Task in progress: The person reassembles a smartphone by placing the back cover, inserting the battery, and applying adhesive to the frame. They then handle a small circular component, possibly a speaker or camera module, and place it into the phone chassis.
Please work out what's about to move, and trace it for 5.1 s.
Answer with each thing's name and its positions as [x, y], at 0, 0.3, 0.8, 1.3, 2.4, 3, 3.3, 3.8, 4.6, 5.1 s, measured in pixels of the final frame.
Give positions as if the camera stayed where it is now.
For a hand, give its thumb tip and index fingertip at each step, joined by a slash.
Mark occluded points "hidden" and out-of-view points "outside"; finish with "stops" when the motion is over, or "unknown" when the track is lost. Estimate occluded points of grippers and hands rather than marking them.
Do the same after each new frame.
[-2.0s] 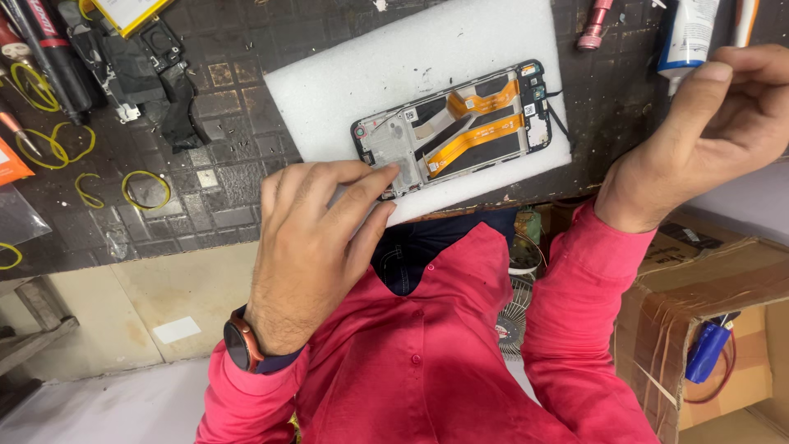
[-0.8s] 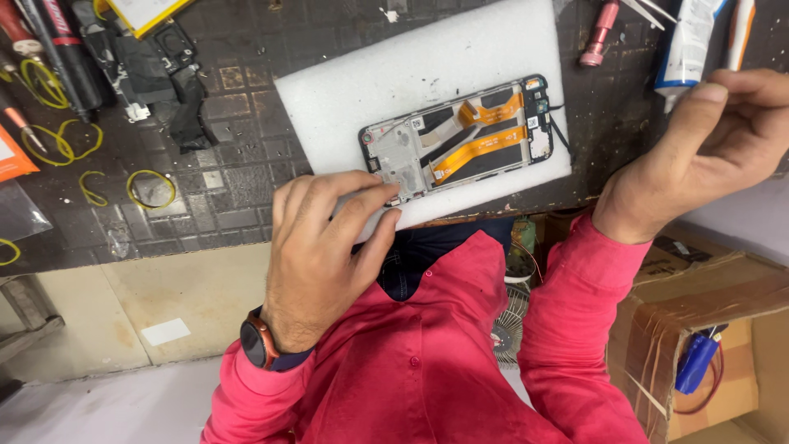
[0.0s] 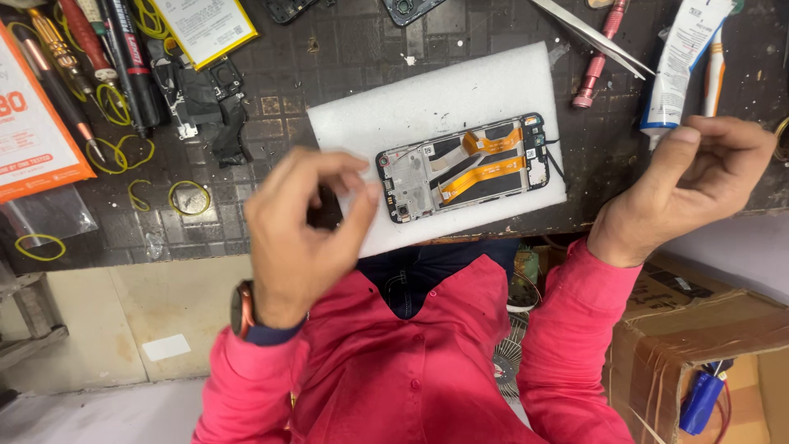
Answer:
small black phone component: hidden hidden hidden hidden [391, 118] [464, 233] [455, 240] [422, 210] [386, 169] [383, 168]
left hand: [369, 186]/[354, 166] [308, 38]/[290, 5] [293, 6]/[278, 11] unknown
right hand: [691, 126]/[700, 130] [692, 126]/[700, 130] [692, 130]/[700, 134] [690, 133]/[696, 138] [671, 151]/[685, 153] [456, 231]/[488, 217] [441, 245]/[471, 226] [427, 220]/[436, 199] [395, 179]/[391, 152] [390, 177]/[388, 152]

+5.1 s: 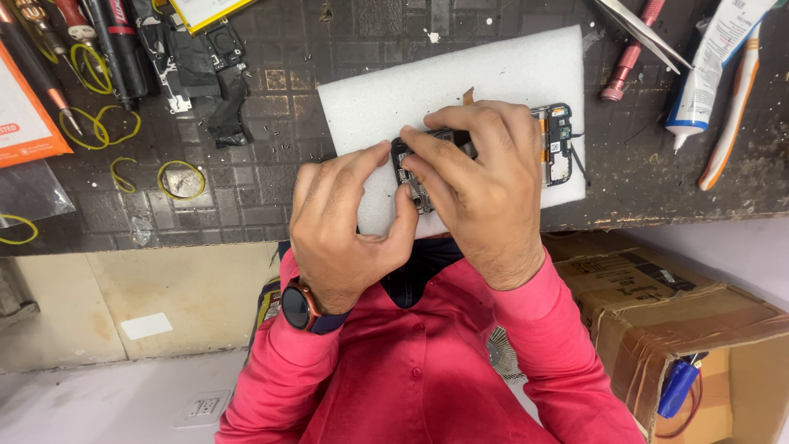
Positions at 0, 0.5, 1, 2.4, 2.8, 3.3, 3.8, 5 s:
left hand: [396, 184]/[381, 144] [395, 181]/[382, 142] [393, 181]/[385, 146] [384, 181]/[390, 143] [386, 179]/[386, 143] [394, 179]/[386, 144] [432, 195]/[418, 150] [449, 186]/[443, 165]
right hand: [408, 161]/[410, 133] [418, 173]/[402, 145] [474, 179]/[475, 168] [498, 204]/[560, 98] [512, 197]/[548, 106] [502, 200]/[489, 144] [462, 205]/[452, 155] [474, 213]/[520, 159]

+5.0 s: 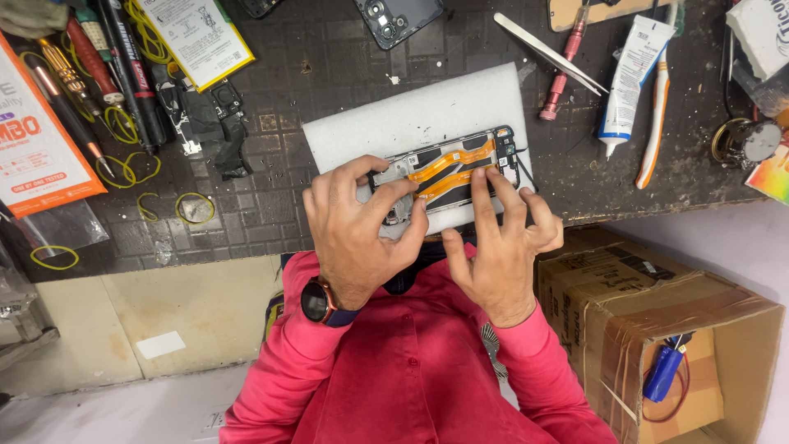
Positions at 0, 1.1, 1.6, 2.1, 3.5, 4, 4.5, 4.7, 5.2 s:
black phone back frame: [259, 5] [259, 5] [259, 5] [259, 5] [231, 11] [331, 25] [427, 39] [531, 53] [553, 69]
right hand: [446, 226]/[480, 175] [433, 220]/[475, 161] [435, 210]/[446, 162] [433, 211]/[451, 163] [285, 35]/[270, 4] outside [572, 19]/outside [616, 82]/[658, 38] [568, 123]/[646, 66]

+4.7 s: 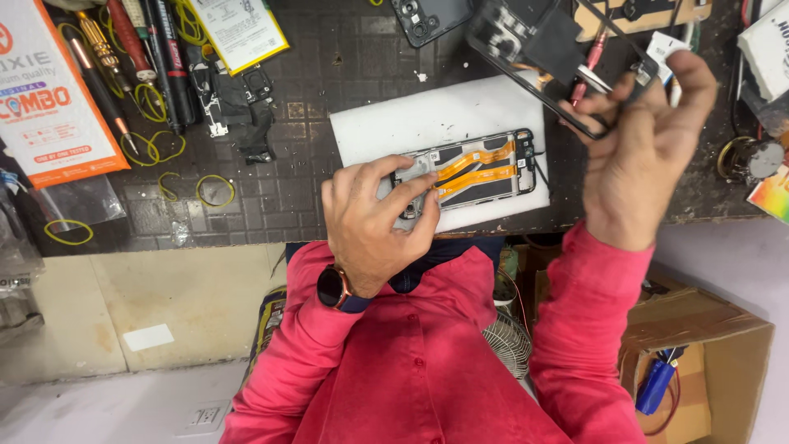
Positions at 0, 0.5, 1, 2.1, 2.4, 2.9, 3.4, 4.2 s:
black phone back frame: [561, 55] [579, 72] [543, 89] [480, 184] [466, 179] [462, 176] stops
left hand: [427, 195]/[427, 178] [427, 196]/[428, 178] [426, 195]/[425, 180] [425, 209]/[414, 190] [390, 195]/[395, 173] [423, 227]/[394, 149] [420, 224]/[400, 146] [417, 227]/[404, 154]
right hand: [634, 91]/[675, 52] [585, 128]/[663, 77] [551, 154]/[615, 87] [521, 214]/[521, 130] [513, 206]/[504, 127] [506, 206]/[498, 121] [497, 208]/[492, 122] [490, 211]/[483, 127]

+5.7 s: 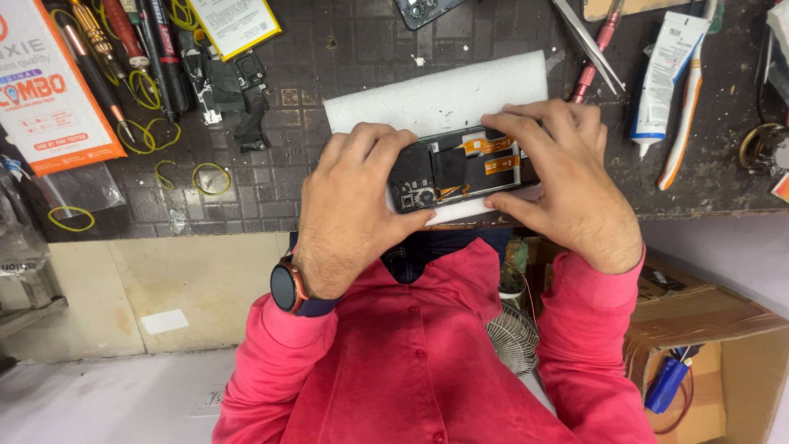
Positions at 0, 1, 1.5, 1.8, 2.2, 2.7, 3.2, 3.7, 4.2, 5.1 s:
black phone back frame: [464, 166] [462, 169] [460, 168] [459, 167] [458, 165] [457, 166] [460, 167] [461, 172] [466, 192] [447, 98]
left hand: [425, 214]/[409, 138] [425, 211]/[411, 139] [425, 213]/[411, 136] [426, 213]/[410, 136] [424, 211]/[410, 133] [425, 209]/[403, 137] [426, 208]/[406, 141] [424, 205]/[399, 144] [422, 225]/[382, 118] outside/[231, 21]
right hand: [491, 208]/[489, 121] [496, 196]/[492, 116] [498, 207]/[483, 120] [497, 205]/[476, 120] [493, 202]/[479, 116] [494, 204]/[486, 116] [496, 206]/[481, 117] [493, 200]/[492, 125] [488, 215]/[510, 143] unknown

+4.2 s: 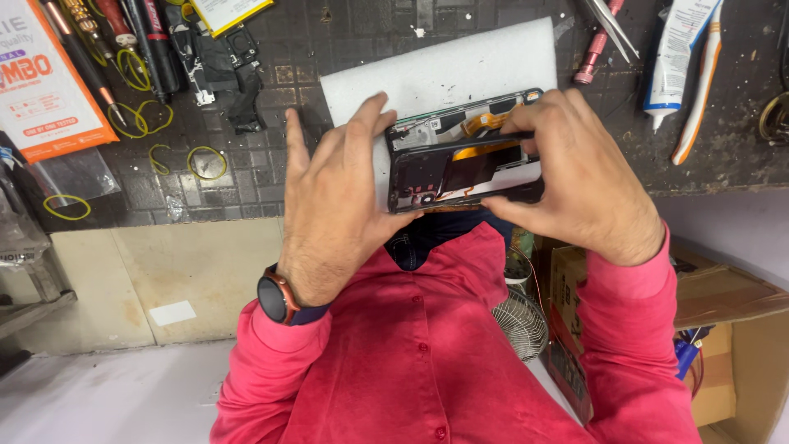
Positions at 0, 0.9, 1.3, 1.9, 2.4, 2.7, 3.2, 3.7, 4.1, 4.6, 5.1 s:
black phone back frame: [466, 174] [443, 74] [432, 23] stops
yellow-edged phone battery: [231, 10] outside [233, 14] [255, 54] [557, 133] [519, 145] [490, 146] stops
left hand: [421, 210]/[376, 98] outside outside [296, 140]/[277, 146] [468, 126]/[435, 124] [420, 154]/[397, 140] [409, 157]/[396, 138] [416, 160]/[401, 142] [426, 164]/[418, 138] [449, 173]/[435, 131] [448, 169]/[427, 128]

